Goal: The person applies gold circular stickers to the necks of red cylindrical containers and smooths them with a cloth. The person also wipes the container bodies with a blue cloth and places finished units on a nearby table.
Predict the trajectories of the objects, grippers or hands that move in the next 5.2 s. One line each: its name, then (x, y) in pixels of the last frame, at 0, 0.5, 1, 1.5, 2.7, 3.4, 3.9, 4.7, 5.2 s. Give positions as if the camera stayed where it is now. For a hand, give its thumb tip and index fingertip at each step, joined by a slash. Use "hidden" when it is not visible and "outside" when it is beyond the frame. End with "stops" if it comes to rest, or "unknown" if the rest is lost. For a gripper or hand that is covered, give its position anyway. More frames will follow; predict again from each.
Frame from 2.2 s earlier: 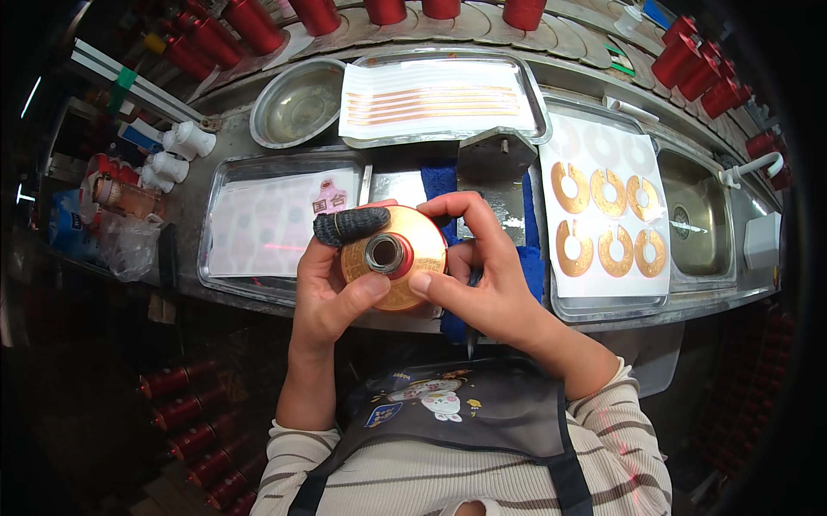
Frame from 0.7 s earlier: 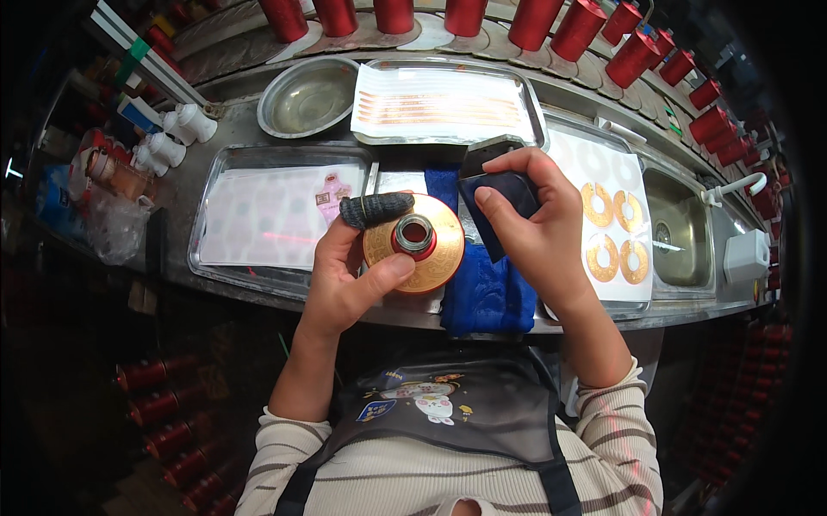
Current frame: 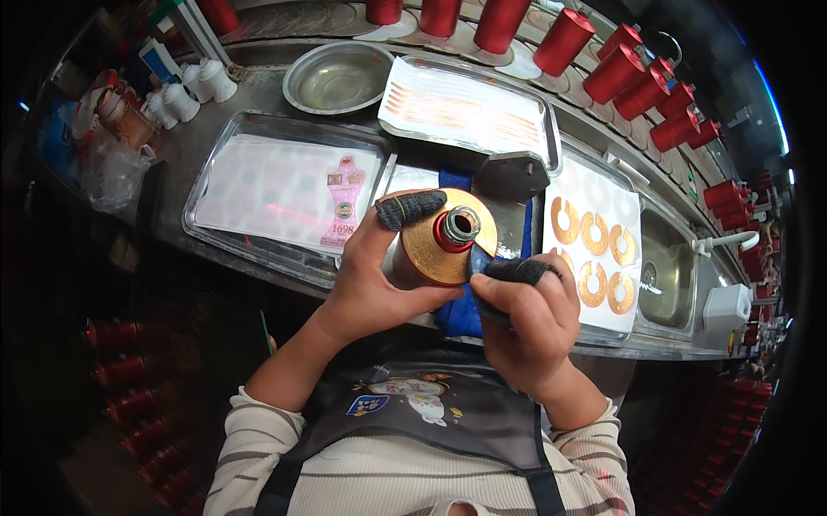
red cylindrical bottle: (442, 240) (452, 236) (449, 227) (451, 226) (450, 215) (452, 227) (450, 232) (446, 208) (474, 218)
dark blue scraper card: (483, 277) (441, 299) (456, 293) (486, 266) (438, 282) (492, 168) (482, 141) (443, 256) (552, 310)
left hand: (450, 290)/(432, 203) (464, 271)/(434, 203) (476, 265)/(411, 192) (475, 281)/(419, 180) (476, 263)/(421, 191) (457, 282)/(435, 190) (451, 297)/(441, 191) (455, 253)/(427, 183) (507, 240)/(445, 151)
right hand: (494, 294)/(483, 271) (477, 297)/(462, 287) (477, 293)/(469, 279) (478, 272)/(480, 257) (455, 305)/(434, 290) (484, 162)/(495, 151) (465, 149)/(476, 137) (454, 287)/(448, 265) (557, 280)/(552, 272)

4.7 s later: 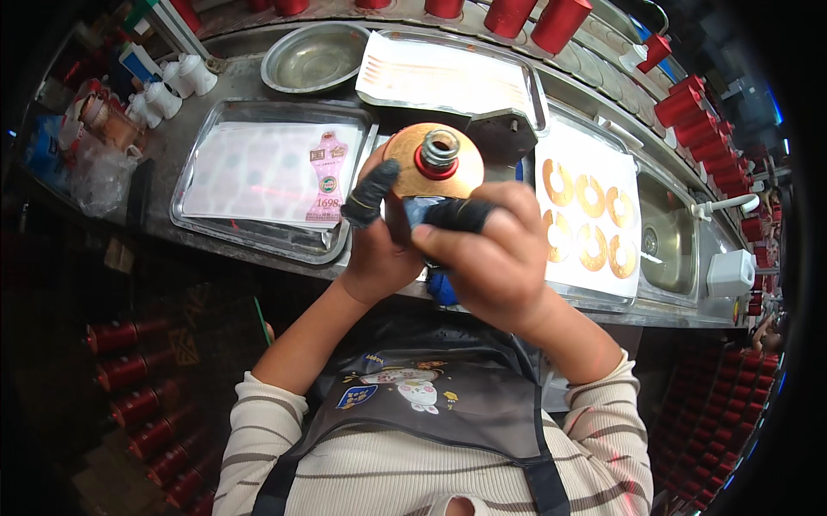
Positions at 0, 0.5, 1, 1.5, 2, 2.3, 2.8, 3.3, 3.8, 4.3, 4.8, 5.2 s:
red cylindrical bottle: (429, 174) (456, 178) (500, 221) (497, 230) (506, 230) (505, 227) (494, 220) (497, 214) stops
dark blue scraper card: (424, 215) (549, 274) (536, 269) (549, 313) (551, 311) (550, 317) hidden hidden hidden hidden hidden hidden
pink label decal with gold lettering: (327, 177) (327, 177) (327, 177) (324, 190) (325, 185) (324, 171) (332, 149) (536, 260) (510, 220) stops
left hand: (441, 218)/(408, 152) (492, 196)/(422, 115) (531, 195)/(480, 164) (319, 146)/(309, 125) (327, 140)/(313, 126) (317, 126)/(312, 119) (306, 146)/(301, 118) (495, 226)/(532, 143) (513, 157)/(522, 135) (496, 285)/(501, 193) stops
right hand: (440, 250)/(429, 223) (552, 242)/(546, 234) (515, 278)/(516, 234) (529, 266)/(528, 230) (536, 258)/(535, 228) (535, 266)/(540, 229) (504, 303)/(533, 224) (510, 302)/(531, 223) (500, 273)/(513, 220) (503, 274)/(517, 209) (508, 261)/(527, 188) (499, 253)/(517, 179)

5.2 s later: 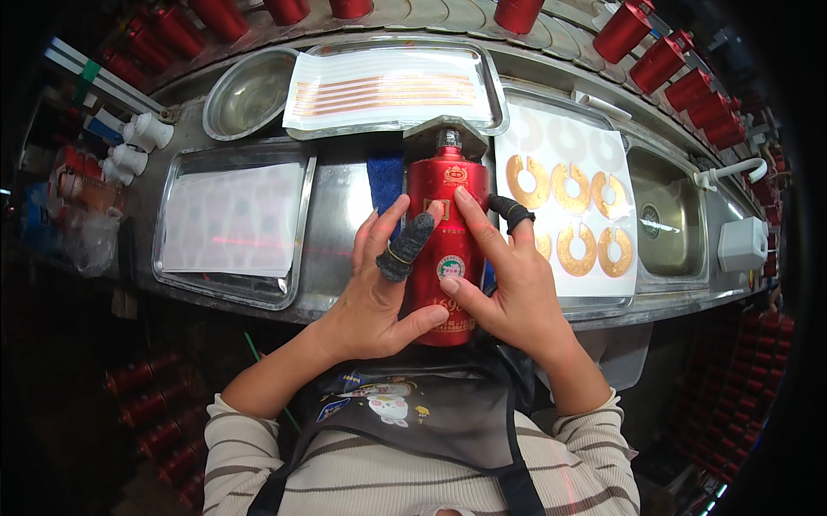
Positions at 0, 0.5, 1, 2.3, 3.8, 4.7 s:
left hand: (444, 317)/(436, 220) (440, 338)/(429, 230) (436, 339)/(406, 220) (444, 333)/(432, 224) (428, 309)/(414, 208) (445, 324)/(437, 223)
right hand: (448, 285)/(460, 200) (450, 306)/(460, 214) (448, 297)/(466, 201) (447, 295)/(456, 199) (469, 315)/(480, 215) (461, 303)/(476, 204)

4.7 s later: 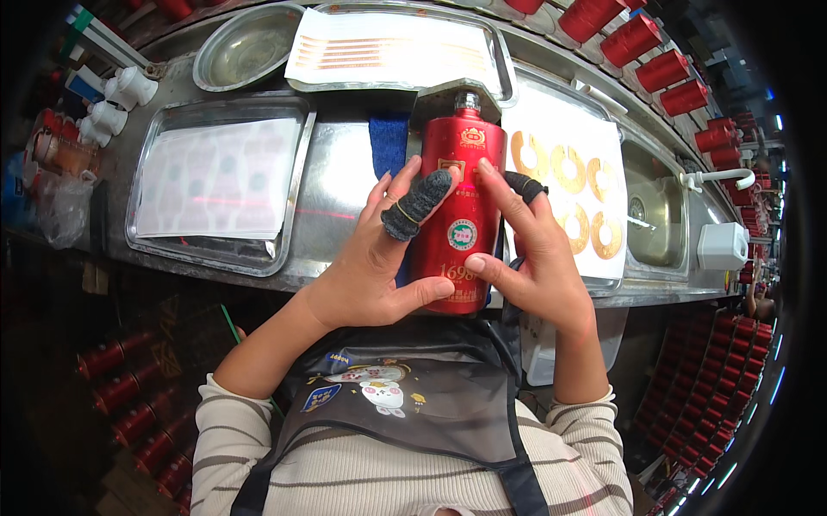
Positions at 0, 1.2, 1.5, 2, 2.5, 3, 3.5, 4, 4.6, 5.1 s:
dark blue scraper card: hidden hidden hidden (548, 216) (503, 104) (501, 142) (482, 287) (515, 294) (524, 278) (513, 180)
left hand: (450, 292)/(452, 182) (453, 300)/(449, 178) (446, 295)/(444, 174) (444, 306)/(413, 173) (443, 304)/(412, 175) (440, 300)/(414, 177) (433, 292)/(401, 212) (451, 324)/(455, 283) (448, 327)/(447, 266) (446, 293)/(436, 230)
right hand: (467, 270)/(488, 168) (461, 267)/(480, 164) (459, 269)/(483, 163) (574, 183)/(551, 171) (497, 108)/(507, 85) (498, 149)/(506, 137) (475, 280)/(495, 262) (517, 278)/(536, 272) (521, 257)/(539, 255) (513, 159)/(531, 152)

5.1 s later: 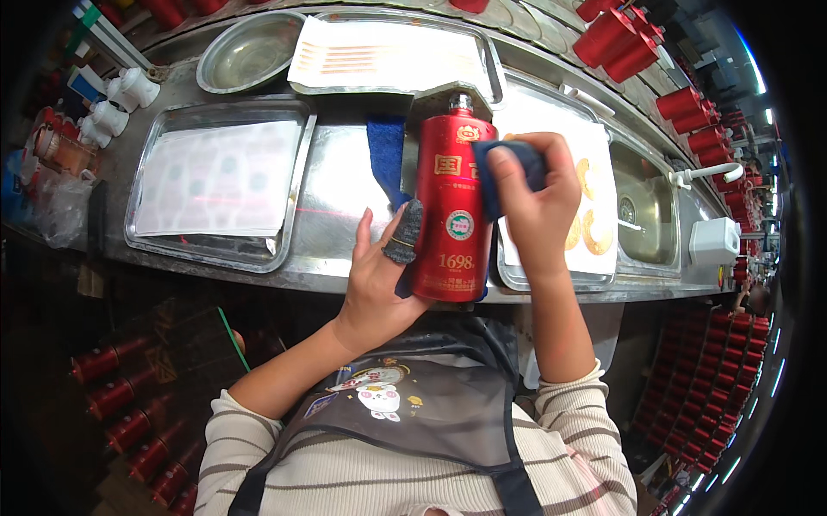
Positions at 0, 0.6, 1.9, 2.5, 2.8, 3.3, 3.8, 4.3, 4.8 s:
dark blue scraper card: (504, 174) (467, 181) (486, 287) (505, 277) (507, 283) (523, 255) (531, 265) stops
left hand: (443, 289)/(432, 226) (446, 285)/(421, 205) (428, 303)/(423, 259) (457, 301)/(457, 233) (450, 318)/(462, 274) (435, 305)/(412, 227) (273, 231)/(265, 212) (273, 237)/(266, 221) (269, 236)/(265, 205)
right hand: (503, 154)/(520, 148) (465, 179)/(455, 158) (471, 295)/(493, 281) (506, 260)/(518, 260) (507, 266)/(519, 264) (517, 244)/(526, 240) (534, 247)/(543, 243) stops

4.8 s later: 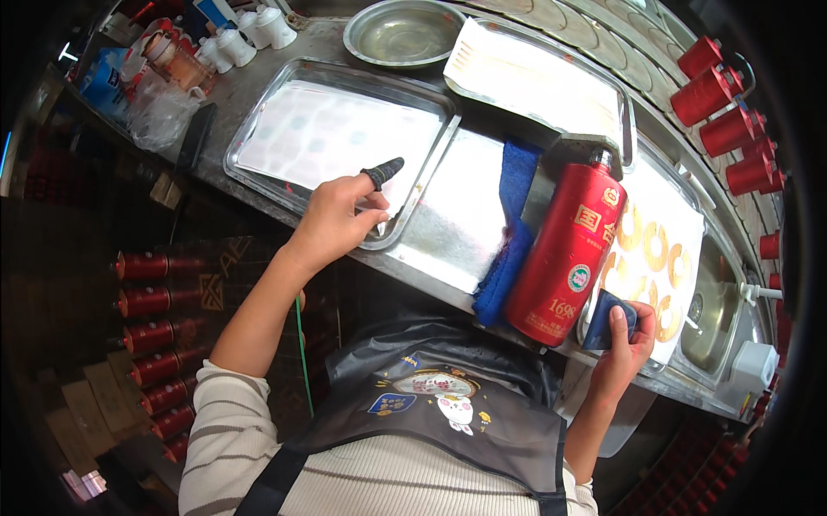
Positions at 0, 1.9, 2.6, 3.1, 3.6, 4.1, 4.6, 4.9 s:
dark blue scraper card: (607, 321) (613, 428) (630, 379) (641, 328) (649, 173) (626, 258) (570, 368) (567, 369)
white backing sheet: (336, 144) (662, 407) hidden hidden hidden hidden hidden hidden
thin gold strip sticker: hidden hidden hidden hidden hidden (617, 288) (540, 303) (539, 303)
left hand: (381, 214)/(386, 184) (584, 231)/(613, 165) (445, 52)/(425, 45) (445, 49)/(430, 30) (649, 91)/(644, 74) (587, 261)/(599, 201) (508, 286)/(506, 238) (508, 285)/(504, 274)
right hand: (616, 310)/(623, 306) (649, 417)/(648, 410) (684, 370)/(691, 365) (666, 292)/(676, 278) (635, 122)/(630, 82) (645, 304)/(642, 312) (571, 315)/(572, 323) (568, 315)/(570, 324)

